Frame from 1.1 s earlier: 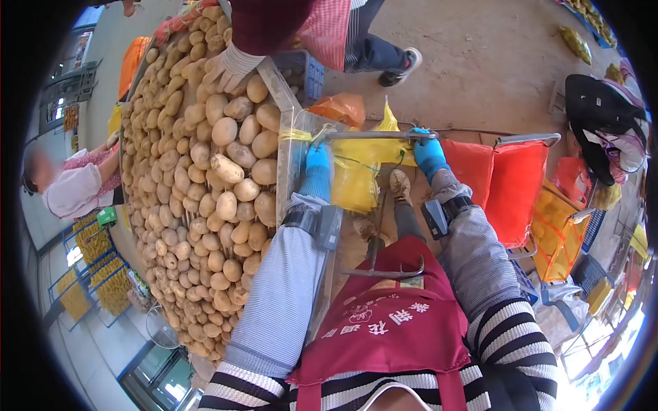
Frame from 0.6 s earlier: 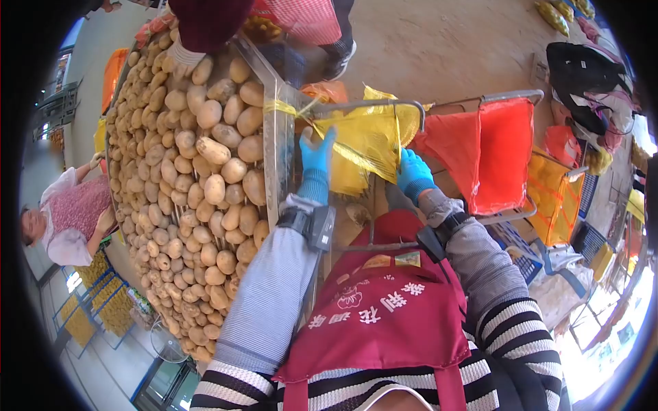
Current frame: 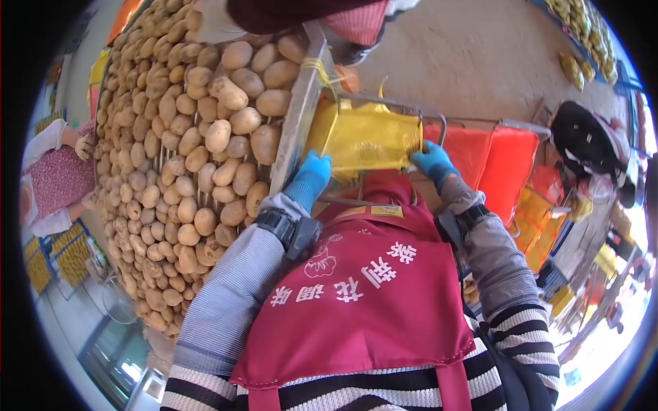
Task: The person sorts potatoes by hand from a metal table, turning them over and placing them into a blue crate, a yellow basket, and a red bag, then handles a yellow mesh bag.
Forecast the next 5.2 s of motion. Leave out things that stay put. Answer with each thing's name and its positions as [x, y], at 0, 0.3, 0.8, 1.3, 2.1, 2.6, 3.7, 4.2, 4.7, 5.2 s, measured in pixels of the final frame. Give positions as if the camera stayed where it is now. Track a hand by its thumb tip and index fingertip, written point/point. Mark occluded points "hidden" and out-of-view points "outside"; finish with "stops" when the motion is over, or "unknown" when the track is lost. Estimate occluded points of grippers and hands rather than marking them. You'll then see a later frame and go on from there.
yellow mesh bag: [370, 140] [368, 147] [364, 163] [371, 157] stops
pair of potatoes: hidden hidden hidden hidden hidden hidden [202, 323] [208, 330] [225, 316] [313, 276]
round potato: hidden hidden hidden hidden hidden hidden hidden [218, 300] [254, 343] [461, 324]
left hand: [327, 154]/[314, 155] [325, 159]/[315, 166] [322, 170]/[318, 172] [318, 201]/[312, 191] [251, 312]/[233, 303] [191, 310]/[193, 292] [190, 322]/[195, 309] [195, 330]/[200, 314] [203, 314]/[218, 288] [281, 261]/[321, 235]
right hand: [410, 155]/[410, 150] [405, 176]/[407, 174] [396, 184]/[402, 186] [420, 182]/[417, 168] [224, 266]/[210, 267] [209, 296]/[198, 286] [202, 283]/[193, 276] [230, 310]/[209, 294] [262, 357]/[231, 327] [466, 327]/[469, 296]

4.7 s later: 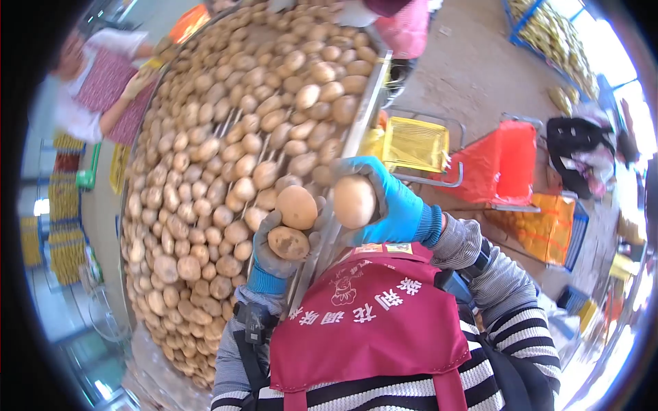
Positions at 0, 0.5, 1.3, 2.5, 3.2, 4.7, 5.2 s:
pair of potatoes: [293, 223] [406, 156] [411, 150] hidden hidden hidden hidden
round potato: [354, 200] [526, 212] [560, 265] [548, 248] [534, 251] hidden hidden
oval potato: hidden hidden hidden hidden hidden [294, 214] [301, 202]
left hand: [270, 209]/[296, 188] [388, 128]/[410, 128] [408, 131]/[417, 136] [435, 130]/[432, 134] [390, 165]/[391, 164] [263, 194]/[252, 170] [274, 258]/[262, 235]
right hand: [350, 242]/[337, 168] [531, 204]/[521, 193] [567, 262]/[564, 254] [548, 245]/[546, 236] [546, 243]/[531, 236] [325, 169]/[309, 157] [309, 211]/[291, 193]

